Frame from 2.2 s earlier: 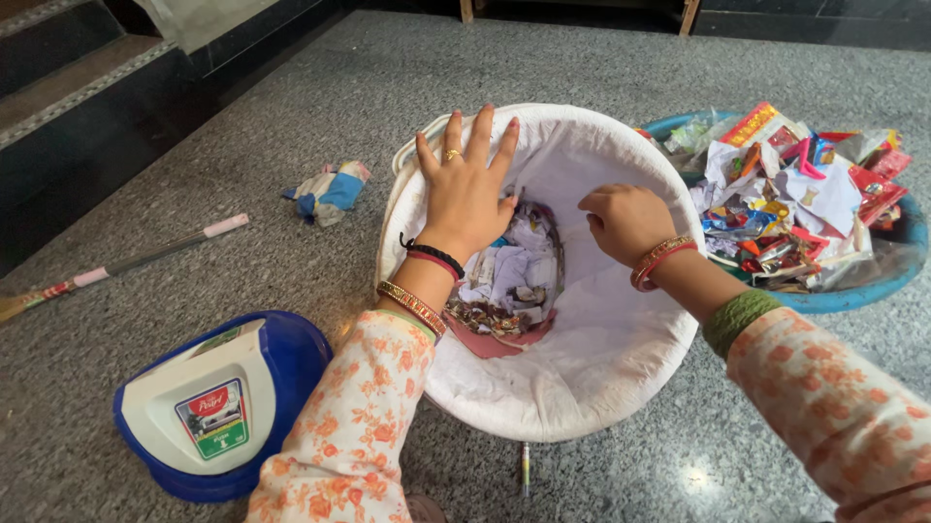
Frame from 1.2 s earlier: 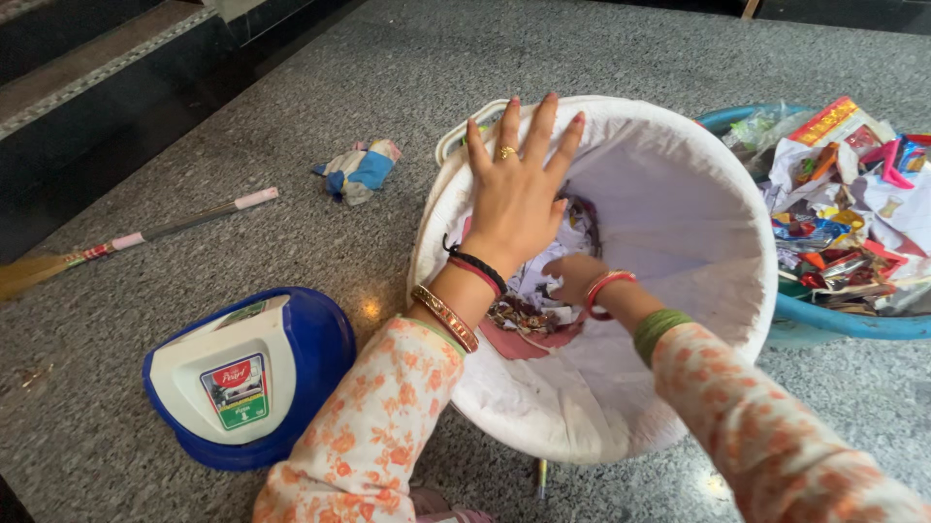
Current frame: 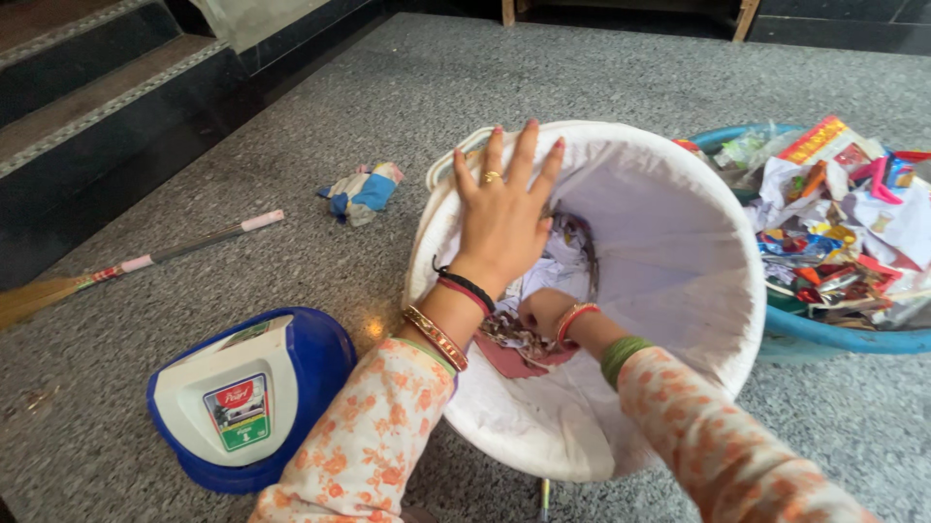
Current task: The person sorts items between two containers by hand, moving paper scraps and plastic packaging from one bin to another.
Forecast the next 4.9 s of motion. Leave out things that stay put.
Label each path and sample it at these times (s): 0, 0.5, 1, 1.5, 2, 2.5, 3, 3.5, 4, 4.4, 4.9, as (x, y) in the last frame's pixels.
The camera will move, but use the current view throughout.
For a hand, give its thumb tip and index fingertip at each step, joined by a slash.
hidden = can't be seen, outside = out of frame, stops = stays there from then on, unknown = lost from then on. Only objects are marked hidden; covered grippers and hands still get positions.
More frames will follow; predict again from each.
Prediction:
pinch of small debris: (527, 320) (681, 192) hidden hidden hidden hidden hidden hidden hidden hidden hidden
white and brown wrapper scrap: (557, 310) (557, 310) (557, 310) (557, 310) (541, 318) (526, 326) (512, 333) (564, 289) (826, 119) (864, 135) (831, 180)
left hand: (546, 219)/(561, 142) (536, 215)/(539, 132) (541, 219)/(552, 137) (534, 223)/(544, 137) (544, 224)/(559, 144) (542, 232)/(559, 155) (539, 238)/(554, 156) (536, 225)/(556, 140) (531, 226)/(547, 139) (539, 225)/(557, 146) (537, 224)/(562, 142)
right hand: (537, 327)/(529, 326) (685, 200)/(671, 186) outside (872, 56)/(855, 62) (538, 318)/(526, 284) (497, 341)/(497, 334) (510, 335)/(502, 341) (586, 290)/(559, 277) (865, 109)/(864, 92) (882, 121)/(892, 105) (841, 66)/(848, 62)

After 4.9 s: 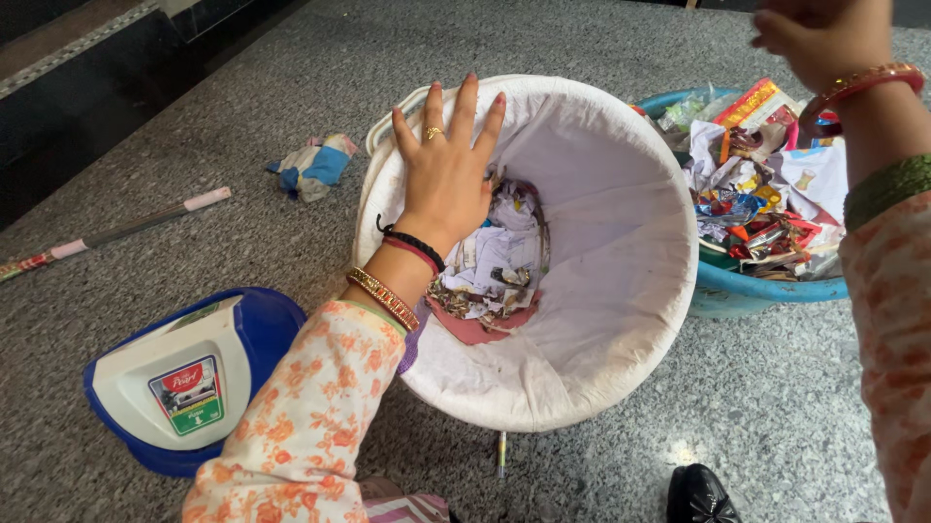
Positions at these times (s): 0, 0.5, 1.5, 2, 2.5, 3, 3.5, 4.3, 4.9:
small pale paper scrap: hidden hidden (493, 303) (519, 239) (786, 81) hidden hidden hidden hidden
small white paper scrap: hidden hidden hidden hidden hidden hidden hidden (483, 310) (540, 225)
right hand: (764, 23)/(770, 20) (558, 213)/(553, 210) (502, 315)/(498, 312) (525, 248)/(516, 241) (780, 81)/(796, 69) (722, 81)/(719, 77) (503, 266)/(495, 251) (498, 318)/(490, 316) (543, 238)/(531, 226)

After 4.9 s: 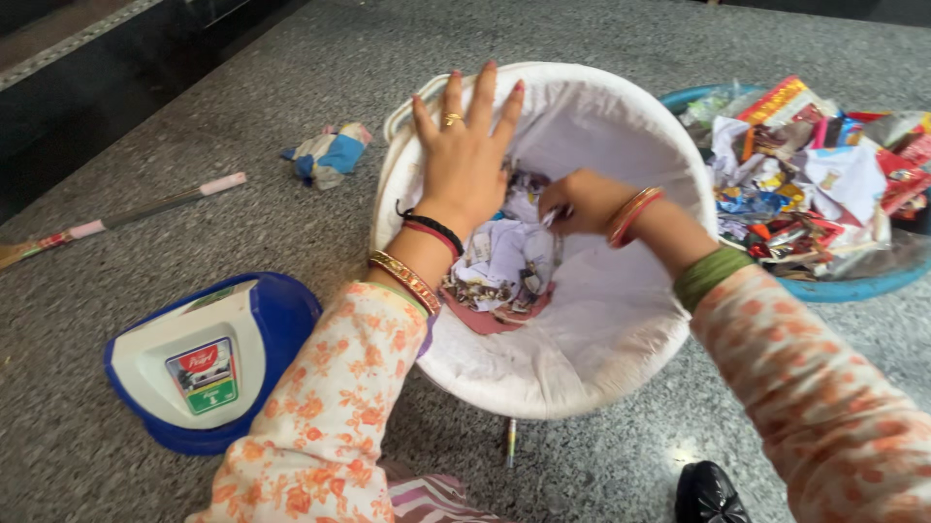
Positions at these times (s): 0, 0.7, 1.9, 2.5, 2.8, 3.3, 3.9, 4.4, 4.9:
small white paper scrap: (551, 218) (814, 108) hidden hidden hidden hidden hidden hidden hidden
small dark wrapper scrap: hidden hidden (522, 293) (516, 299) (522, 284) (700, 128) hidden hidden hidden
left hand: (501, 170)/(520, 85) (505, 170)/(527, 86) (496, 167)/(528, 92) (490, 166)/(524, 95) (486, 165)/(525, 94) (501, 169)/(522, 84) (506, 174)/(533, 88) (496, 166)/(536, 95) (500, 173)/(530, 100)
right hand: (553, 231)/(542, 219) (803, 113)/(815, 85) (530, 286)/(518, 268) (527, 309)/(527, 305) (536, 295)/(519, 284) (699, 155)/(681, 122) (736, 111)/(723, 107) (523, 280)/(515, 264) (484, 313)/(479, 302)

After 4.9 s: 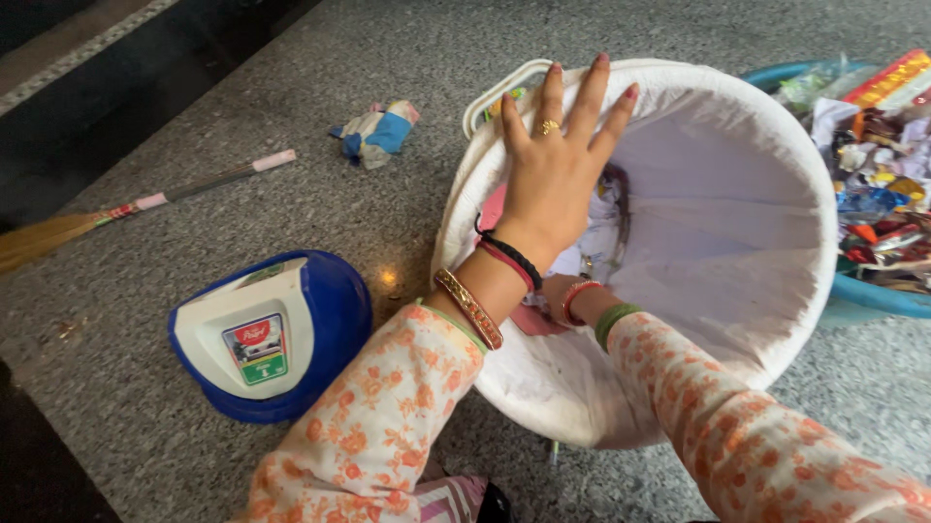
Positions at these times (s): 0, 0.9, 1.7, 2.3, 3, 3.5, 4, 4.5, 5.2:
white cloth-lined bin: (636, 253) (640, 248) (631, 237) (626, 233) stops
large white paper with straw: (585, 250) (586, 243) (603, 258) (671, 231) (773, 194) outside outside outside (919, 142)
left hand: (583, 169)/(632, 87) (570, 161)/(623, 82) (562, 153)/(607, 65) (564, 158)/(602, 59) (569, 172)/(610, 63) (581, 174)/(609, 62) stops
right hand: (537, 311)/(532, 298) (532, 300)/(534, 298) (619, 224)/(613, 210) (686, 179)/(680, 167) (862, 91)/(859, 66) outside outside outside outside

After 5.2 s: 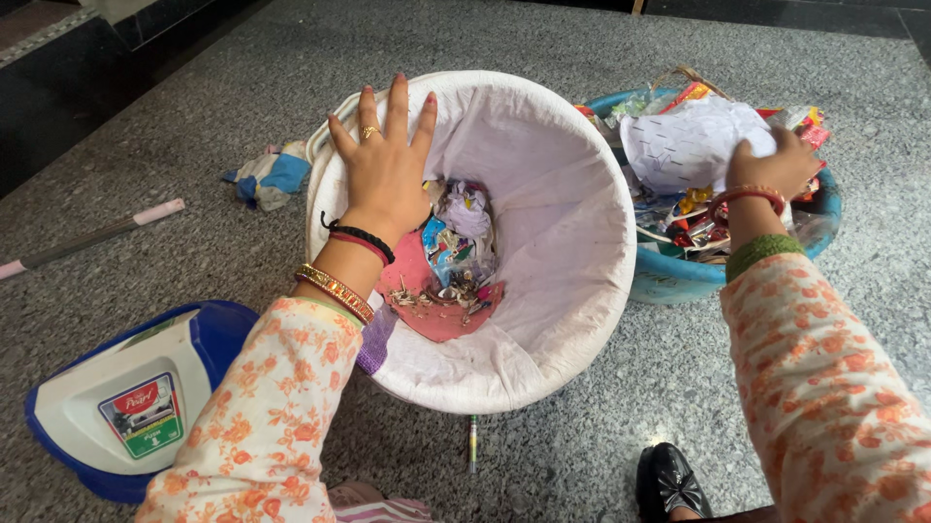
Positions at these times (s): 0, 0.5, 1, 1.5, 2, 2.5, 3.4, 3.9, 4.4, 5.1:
bunch of cardboard and wrapper scraps: hidden hidden hidden hidden hidden hidden hidden (445, 294) (442, 285) (736, 108)
left hand: (430, 189)/(432, 100) (430, 188)/(437, 103) (423, 192)/(429, 102) (418, 196)/(419, 102) (410, 195)/(435, 114) (424, 185)/(444, 113) (422, 187)/(447, 117) (427, 187)/(461, 120) (435, 182)/(471, 112) (436, 184)/(457, 100)
right hand: (744, 148)/(770, 138) (654, 191)/(663, 174) (665, 143)/(688, 122) (545, 133)/(552, 117) (484, 272)/(483, 263) (482, 300)/(475, 291) (469, 311)/(463, 296) (460, 313)/(454, 309) (475, 305)/(464, 287) (721, 114)/(738, 107)

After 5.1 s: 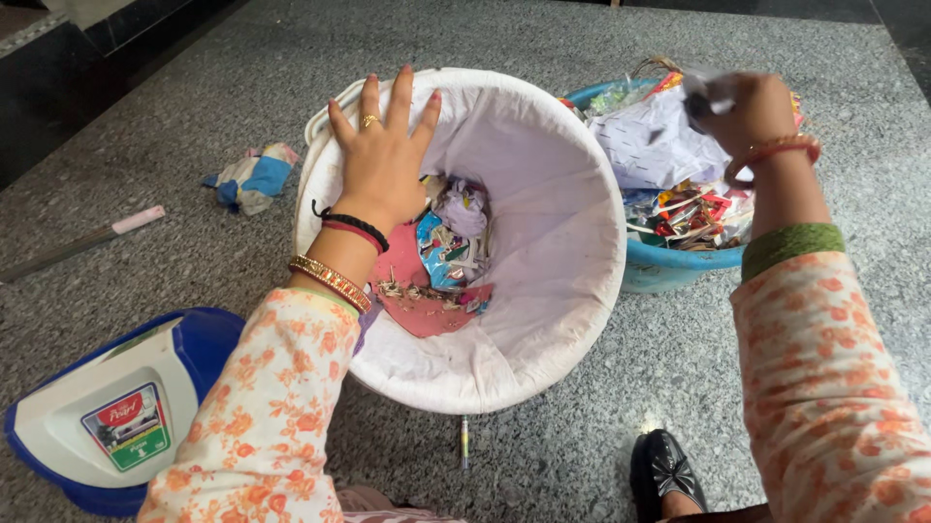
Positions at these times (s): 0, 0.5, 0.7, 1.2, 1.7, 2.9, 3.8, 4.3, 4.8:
crumpled white paper: (463, 209) (463, 209) (463, 209) (463, 209) (463, 209) (449, 234) (444, 253) (474, 206) (671, 77)
bunch of cardboard and wrapper scraps: (704, 99) (664, 190) (661, 197) (666, 178) stops
left hand: (419, 181)/(436, 97) (430, 181)/(445, 104) (421, 176)/(442, 104) (412, 182)/(428, 102) (402, 177)/(429, 106) (400, 187)/(413, 105) (400, 191)/(424, 105) (409, 180)/(442, 106) (412, 183)/(433, 102)
right hand: (692, 107)/(707, 99) (652, 221)/(650, 185) (649, 237)/(647, 198) (655, 147)/(673, 140) (484, 232)/(483, 216) (439, 229)/(460, 230) (451, 244)/(471, 255) (471, 211)/(487, 210) (711, 54)/(709, 62)

